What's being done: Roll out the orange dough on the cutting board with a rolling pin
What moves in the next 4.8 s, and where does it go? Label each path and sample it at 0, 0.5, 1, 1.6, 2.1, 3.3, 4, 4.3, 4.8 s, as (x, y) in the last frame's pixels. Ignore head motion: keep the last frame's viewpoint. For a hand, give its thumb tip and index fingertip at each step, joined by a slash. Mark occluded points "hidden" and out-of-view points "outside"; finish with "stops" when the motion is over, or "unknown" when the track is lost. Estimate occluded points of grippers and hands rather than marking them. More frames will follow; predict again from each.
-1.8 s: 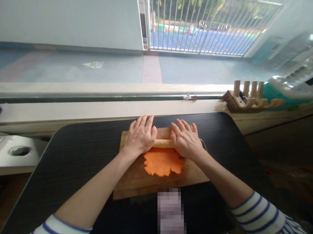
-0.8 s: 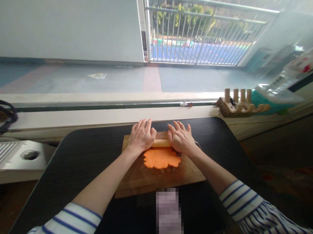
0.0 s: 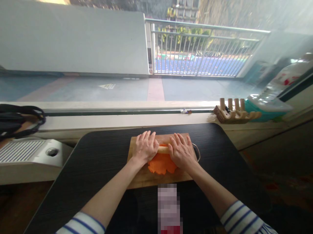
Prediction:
wooden rolling pin: (163, 150) (163, 159) (163, 166) (169, 156) (172, 149) (173, 147) (170, 152) stops
left hand: (156, 140)/(155, 132) (155, 157)/(153, 148) (155, 157)/(151, 150) (163, 140)/(161, 134) (169, 130)/(165, 126) (171, 127)/(165, 125) (166, 136)/(163, 132) (168, 132)/(164, 129) (168, 135)/(163, 134)
right hand: (170, 145)/(170, 138) (172, 164)/(170, 153) (178, 173)/(173, 165) (179, 156)/(178, 155) (182, 144)/(181, 141) (183, 139)/(181, 136) (178, 150)/(178, 143) (180, 144)/(178, 138) (179, 146)/(178, 139)

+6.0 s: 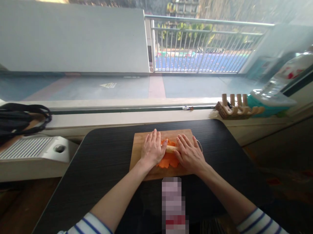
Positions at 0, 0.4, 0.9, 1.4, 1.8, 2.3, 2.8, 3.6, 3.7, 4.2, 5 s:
wooden rolling pin: (170, 149) (170, 145) (170, 143) (170, 142) (170, 141) (171, 140) (171, 138) (171, 137) (168, 138) (165, 149) (167, 150)
left hand: (166, 141)/(159, 132) (166, 134)/(160, 129) (165, 131)/(161, 126) (165, 129)/(161, 124) (165, 128)/(162, 123) (165, 126)/(162, 122) (165, 123)/(162, 121) (164, 134)/(162, 134) (161, 139)/(160, 135) (158, 151)/(156, 147) (162, 146)/(156, 137)
right hand: (175, 150)/(176, 138) (174, 140)/(175, 134) (176, 135)/(175, 131) (177, 133)/(175, 128) (177, 132)/(175, 128) (178, 131)/(176, 127) (178, 127)/(176, 126) (181, 127)/(179, 126) (181, 126)/(178, 126) (178, 139)/(175, 137) (175, 140)/(174, 137)

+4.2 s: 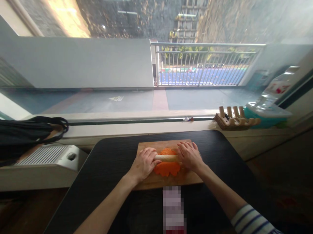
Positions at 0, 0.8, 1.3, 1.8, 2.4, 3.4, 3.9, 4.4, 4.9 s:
wooden rolling pin: (167, 158) (169, 159) (169, 154) (170, 152) (169, 151) (169, 148) stops
left hand: (160, 160)/(158, 156) (163, 155)/(158, 147) (162, 144)/(158, 139) (163, 140)/(159, 136) (162, 139)/(158, 136) (162, 133)/(158, 134) (161, 131)/(157, 132) (161, 132)/(156, 132) (163, 138)/(161, 141)
right hand: (178, 148)/(176, 146) (176, 150)/(175, 146) (177, 142)/(176, 140) (177, 138)/(176, 137) (177, 142)/(175, 141) (177, 139)/(176, 138) (178, 137)/(176, 135) stops

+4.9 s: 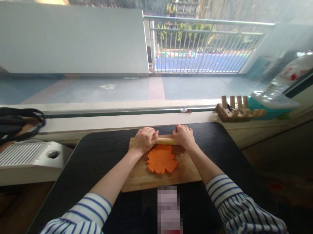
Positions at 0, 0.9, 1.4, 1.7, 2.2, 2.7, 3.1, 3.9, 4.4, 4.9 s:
wooden rolling pin: (166, 141) (168, 152) (168, 148) (168, 147) (168, 146) (168, 144) (169, 144) (168, 142) (169, 142) (170, 148)
left hand: (158, 133)/(156, 136) (159, 143)/(154, 145) (159, 135)/(156, 132) (158, 133)/(155, 129) (158, 132)/(155, 129) (158, 129)/(156, 128) (159, 130)/(158, 130) (161, 130)/(158, 134) (161, 133)/(155, 137) (159, 136)/(156, 139)
right hand: (176, 130)/(175, 129) (177, 139)/(175, 137) (178, 133)/(176, 132) (177, 132)/(174, 131) (178, 133)/(176, 132) (178, 130)/(177, 130) (179, 130)/(178, 130) (179, 126)/(179, 128) (183, 129)/(181, 128) (182, 137)/(180, 136)

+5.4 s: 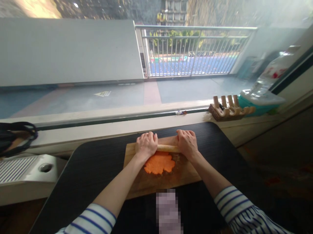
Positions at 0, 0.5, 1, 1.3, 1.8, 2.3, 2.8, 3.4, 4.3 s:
wooden rolling pin: (167, 148) (167, 147) (168, 145) (167, 146) (165, 149) (152, 161) (154, 156) (153, 152) (155, 147)
left hand: (156, 135)/(153, 138) (156, 132)/(154, 135) (156, 130)/(154, 133) (158, 134)/(155, 139) (156, 142)/(151, 145) (142, 154)/(138, 160) (142, 147)/(140, 144) (142, 139)/(140, 138) (144, 144)/(142, 147)
right hand: (178, 135)/(177, 134) (178, 133)/(177, 133) (179, 130)/(178, 132) (179, 130)/(178, 132) (179, 138)/(177, 137) (162, 149)/(161, 147) (162, 144)/(160, 141) (161, 138)/(160, 136) (164, 132)/(164, 132)

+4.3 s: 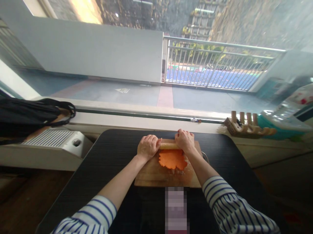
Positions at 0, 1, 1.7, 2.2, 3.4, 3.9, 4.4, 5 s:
wooden rolling pin: (168, 146) (172, 161) (172, 166) (172, 167) (171, 158) stops
left hand: (161, 140)/(157, 143) (166, 154)/(159, 157) (163, 155)/(159, 155) (162, 157)/(159, 153) (164, 142)/(160, 141) (164, 146)/(160, 143) (165, 139)/(160, 137) (165, 144)/(160, 142)
right hand: (178, 134)/(178, 134) (179, 146)/(177, 144) (179, 150)/(179, 144) (180, 153)/(181, 144) (181, 143)/(180, 137) (179, 151)/(180, 144) (180, 143)/(179, 140) (180, 148)/(180, 144)

